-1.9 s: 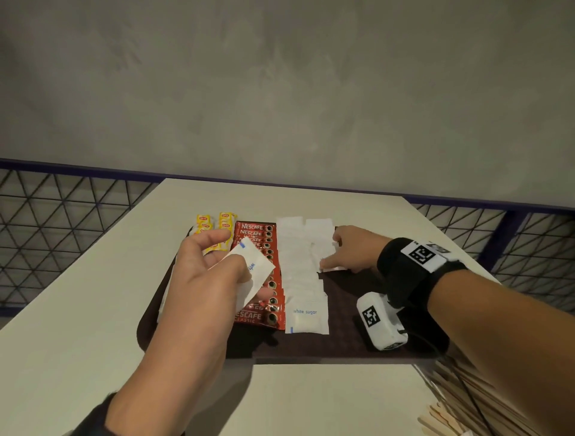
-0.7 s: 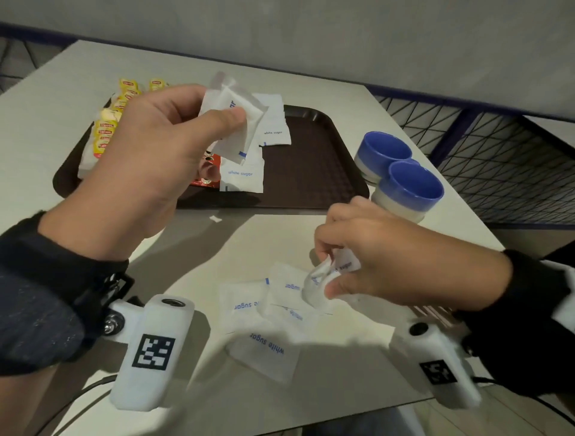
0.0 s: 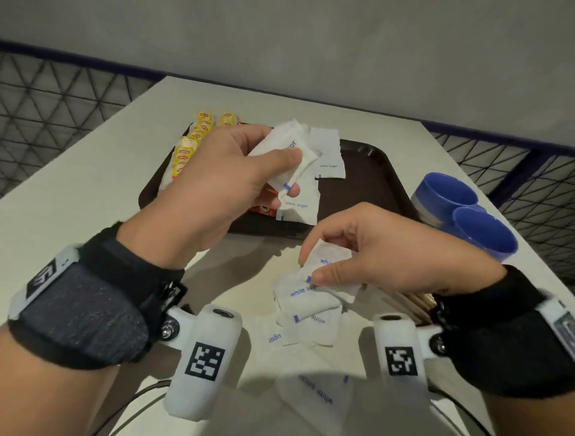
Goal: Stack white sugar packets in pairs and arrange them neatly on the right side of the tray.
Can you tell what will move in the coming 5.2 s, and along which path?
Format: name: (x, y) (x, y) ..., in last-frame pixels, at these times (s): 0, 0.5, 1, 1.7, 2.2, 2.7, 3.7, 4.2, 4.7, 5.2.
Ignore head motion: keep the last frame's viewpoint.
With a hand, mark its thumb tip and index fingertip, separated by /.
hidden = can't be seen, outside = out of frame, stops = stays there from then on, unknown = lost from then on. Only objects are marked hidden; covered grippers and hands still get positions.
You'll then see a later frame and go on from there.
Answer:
white sugar packet: (286, 155) (306, 184) (340, 178) (346, 180) (350, 175) (348, 180) (339, 179) (330, 176) (332, 174) (327, 169)
white sugar packet: (333, 268) (347, 188) (357, 174) (347, 180) (351, 175) (349, 180) (340, 178) (331, 176) (332, 174) (328, 169)
left hand: (294, 154)/(299, 151) (296, 167)/(300, 176) (336, 178)/(341, 181) (328, 173)/(333, 172) (321, 166)/(331, 174) (324, 190)/(331, 172) (271, 126)/(277, 123) (265, 123)/(274, 120) stops
right hand: (309, 279)/(299, 262) (352, 199)/(338, 152) (354, 191)/(359, 149) (357, 177)/(343, 185) (358, 176)/(346, 182) (351, 189)/(340, 194) (354, 191)/(358, 190) (340, 186)/(341, 184) (344, 184)/(345, 180) (324, 172)/(327, 162)

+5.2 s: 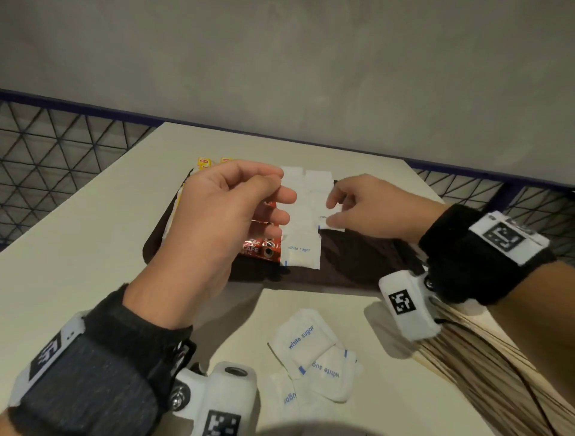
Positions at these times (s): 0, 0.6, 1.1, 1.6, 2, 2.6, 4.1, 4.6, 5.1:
pair of white sugar packets: (303, 341) (304, 338) (327, 297) (336, 217) (324, 218) (330, 231) (350, 225) (354, 215) (357, 235)
left hand: (274, 180)/(282, 178) (278, 185)/(286, 184) (286, 194)/(293, 194) (326, 240)/(325, 241) (308, 223)/(315, 220) (311, 203)/(329, 237) (337, 249)/(327, 198) (333, 239)/(336, 212) (331, 257)/(338, 232)
right hand: (326, 219)/(328, 208) (304, 372)/(306, 334) (315, 307)/(311, 299) (340, 217)/(325, 211) (388, 197)/(347, 224) (336, 228)/(327, 223) (372, 206)/(351, 225) (365, 210)/(345, 220) (347, 243)/(337, 242)

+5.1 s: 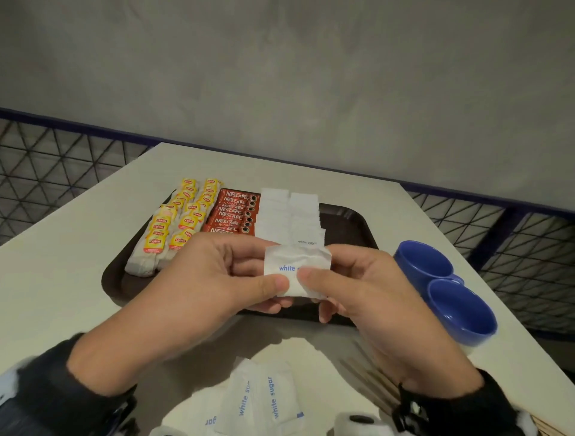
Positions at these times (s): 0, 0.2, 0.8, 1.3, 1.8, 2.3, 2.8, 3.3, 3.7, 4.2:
pair of white sugar packets: (297, 271) (324, 247) (314, 254) (310, 254) (307, 251) stops
left hand: (283, 290)/(296, 262) (267, 261)/(272, 236) (227, 224)/(235, 218) (225, 222)/(234, 217) (219, 218)/(229, 212) (216, 214)/(224, 208) (214, 213)/(222, 208) (215, 214)/(222, 209) (216, 218)/(225, 213) (218, 221)/(226, 218)
right hand: (303, 275)/(292, 273) (332, 247)/(331, 251) (319, 253)/(325, 244) (304, 268)/(316, 231) (301, 264)/(317, 229) (311, 226)/(318, 225) (309, 198)/(316, 213) (321, 175)/(327, 195) (313, 168)/(326, 196) (308, 167)/(320, 188)

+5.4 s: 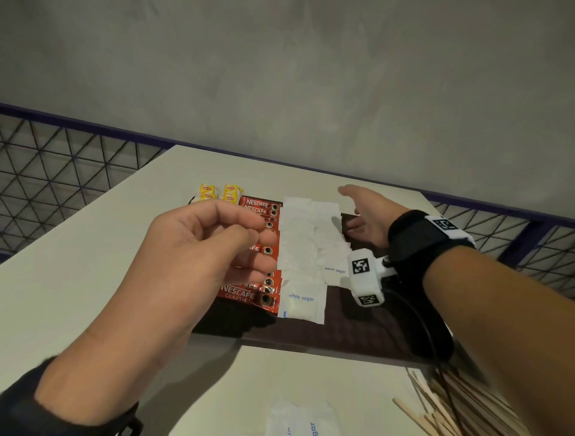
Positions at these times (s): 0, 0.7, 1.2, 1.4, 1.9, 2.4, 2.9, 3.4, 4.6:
pair of white sugar packets: (301, 421) (301, 421) (308, 403) (300, 399) (342, 270) (335, 273) (326, 269) (340, 283) (348, 281)
left hand: (251, 237)/(263, 233) (249, 233)/(259, 228) (253, 236)/(265, 230) (259, 240)/(271, 234) (328, 276)/(324, 285) (327, 288)/(334, 283) (316, 266)/(324, 277) (336, 310)/(342, 291) (199, 178)/(212, 192)
right hand: (332, 189)/(345, 209) (320, 190)/(334, 196) outside/(281, 393) outside/(272, 410) (338, 272)/(327, 280) (353, 291)/(332, 274) (365, 284)/(336, 288) (360, 301)/(348, 297) (356, 288)/(359, 281)

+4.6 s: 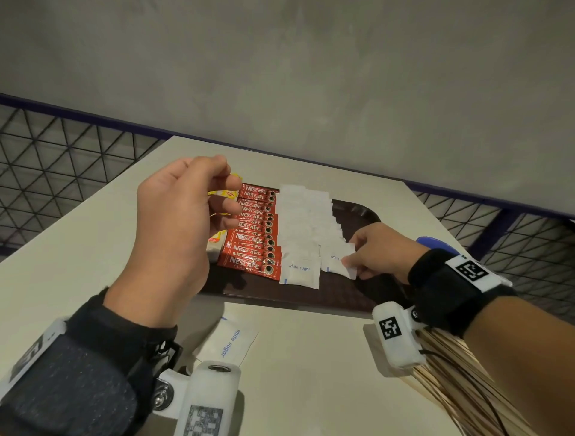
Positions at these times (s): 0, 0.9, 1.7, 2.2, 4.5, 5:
pair of white sugar packets: (338, 260) (337, 263) (333, 253) (333, 254) (349, 265) hidden
white sugar packet: (227, 342) (227, 342) (227, 342) (227, 342) (269, 370) (341, 307)
right hand: (345, 261)/(348, 256) (347, 267)/(346, 236) (324, 267)/(337, 232) (325, 263)/(340, 234) (247, 368)/(258, 338) (314, 292)/(329, 287)

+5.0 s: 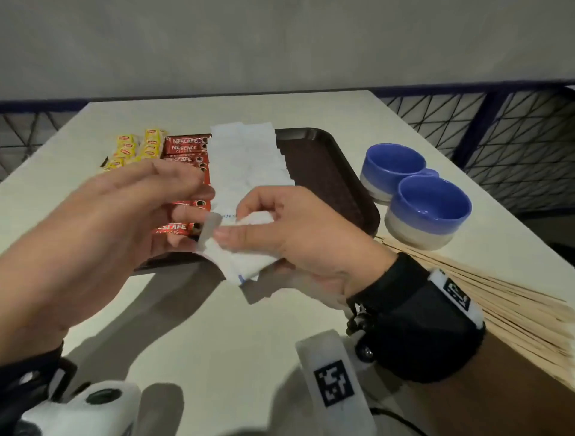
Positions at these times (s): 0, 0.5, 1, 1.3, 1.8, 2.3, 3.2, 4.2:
white sugar packet: (235, 252) (238, 194) (208, 193) (203, 214) (209, 189) (242, 191) (227, 214) (224, 203)
white sugar packet: (252, 241) (257, 216) (268, 193) (250, 192) (250, 189) (249, 192) (231, 214) (229, 205)
left hand: (189, 192)/(205, 185) (237, 209)/(241, 201) (200, 183)/(212, 189) (211, 186)/(231, 194) (219, 184)/(231, 170) (228, 200)/(249, 199) (228, 196)/(225, 192) (214, 186)/(225, 189)
right hand: (216, 241)/(237, 231) (239, 192)/(259, 194) (279, 198)/(263, 164) (256, 202)/(256, 155) (238, 201)/(229, 191) (243, 186)/(235, 193) (228, 227)/(231, 231) (230, 199)/(214, 199)

